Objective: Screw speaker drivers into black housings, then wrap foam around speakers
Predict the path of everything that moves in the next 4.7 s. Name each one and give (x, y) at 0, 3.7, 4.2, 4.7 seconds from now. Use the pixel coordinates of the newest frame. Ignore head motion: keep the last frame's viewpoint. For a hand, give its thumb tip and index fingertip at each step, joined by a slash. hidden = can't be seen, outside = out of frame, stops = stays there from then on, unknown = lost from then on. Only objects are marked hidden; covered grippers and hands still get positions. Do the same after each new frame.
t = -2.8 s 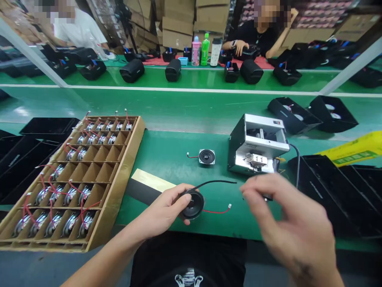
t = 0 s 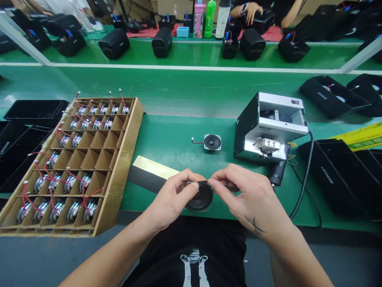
thin black foam strip: (203, 183) hidden hidden (172, 209)

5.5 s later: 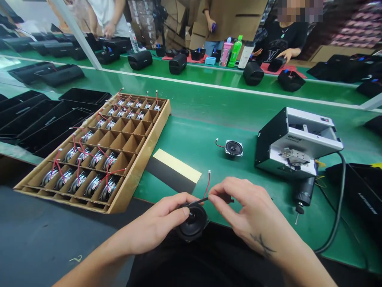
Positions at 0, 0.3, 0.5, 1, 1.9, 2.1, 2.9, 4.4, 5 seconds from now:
round black speaker driver with red wire: (193, 222) (194, 221) (194, 221) (197, 219) (201, 217) (202, 216) (203, 216) (208, 207) (204, 214)
thin black foam strip: (202, 201) (201, 202) (203, 200) (203, 200) (207, 201) (207, 201) (210, 202) (214, 195) (208, 199)
left hand: (192, 210)/(201, 210) (193, 211)/(203, 207) (193, 210)/(202, 210) (195, 207)/(201, 211) (204, 200)/(205, 205) (204, 201)/(205, 203) (206, 202)/(203, 205) (208, 196)/(204, 197) (203, 203)/(211, 196)
right hand: (213, 196)/(214, 202) (213, 199)/(214, 205) (214, 195)/(215, 200) (215, 197)/(213, 201) (217, 201)/(216, 206) (220, 200)/(218, 206) (221, 201)/(218, 207) (218, 206)/(222, 201) (214, 204)/(216, 203)

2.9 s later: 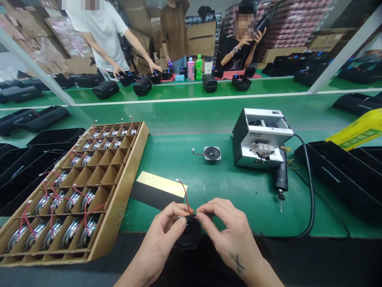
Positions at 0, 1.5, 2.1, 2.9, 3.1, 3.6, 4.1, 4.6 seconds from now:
round black speaker driver with red wire: (188, 233) (191, 222) (188, 230) (185, 218) (185, 216) (186, 214) (189, 214) (191, 214)
thin black foam strip: (192, 216) (196, 207) (191, 213) (188, 206) (187, 204) (186, 200) (188, 199) (191, 200)
left hand: (188, 217)/(187, 221) (189, 210)/(187, 212) (186, 219)/(194, 209) unknown
right hand: (201, 212)/(199, 219) (200, 218)/(204, 212) (198, 217)/(198, 215) unknown

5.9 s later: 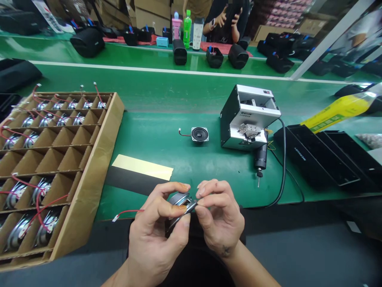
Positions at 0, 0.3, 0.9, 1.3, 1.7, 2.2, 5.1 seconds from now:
round black speaker driver with red wire: (180, 209) (184, 201) (171, 188) (148, 135) stops
black foam sheet with yellow backing: (139, 175) (139, 175) (139, 175) (139, 175) (161, 193) (166, 196) (161, 177)
left hand: (184, 213)/(185, 218) (183, 208)/(182, 213) (163, 186)/(164, 175) (142, 203)/(145, 183) (154, 207)/(159, 192) (137, 183)/(137, 177) (126, 172)/(125, 165)
right hand: (198, 208)/(198, 207) (201, 200)/(204, 193) (181, 177)/(181, 178) (152, 128)/(154, 131) (157, 148)/(159, 143) (145, 171)/(143, 167) (140, 165)/(137, 153)

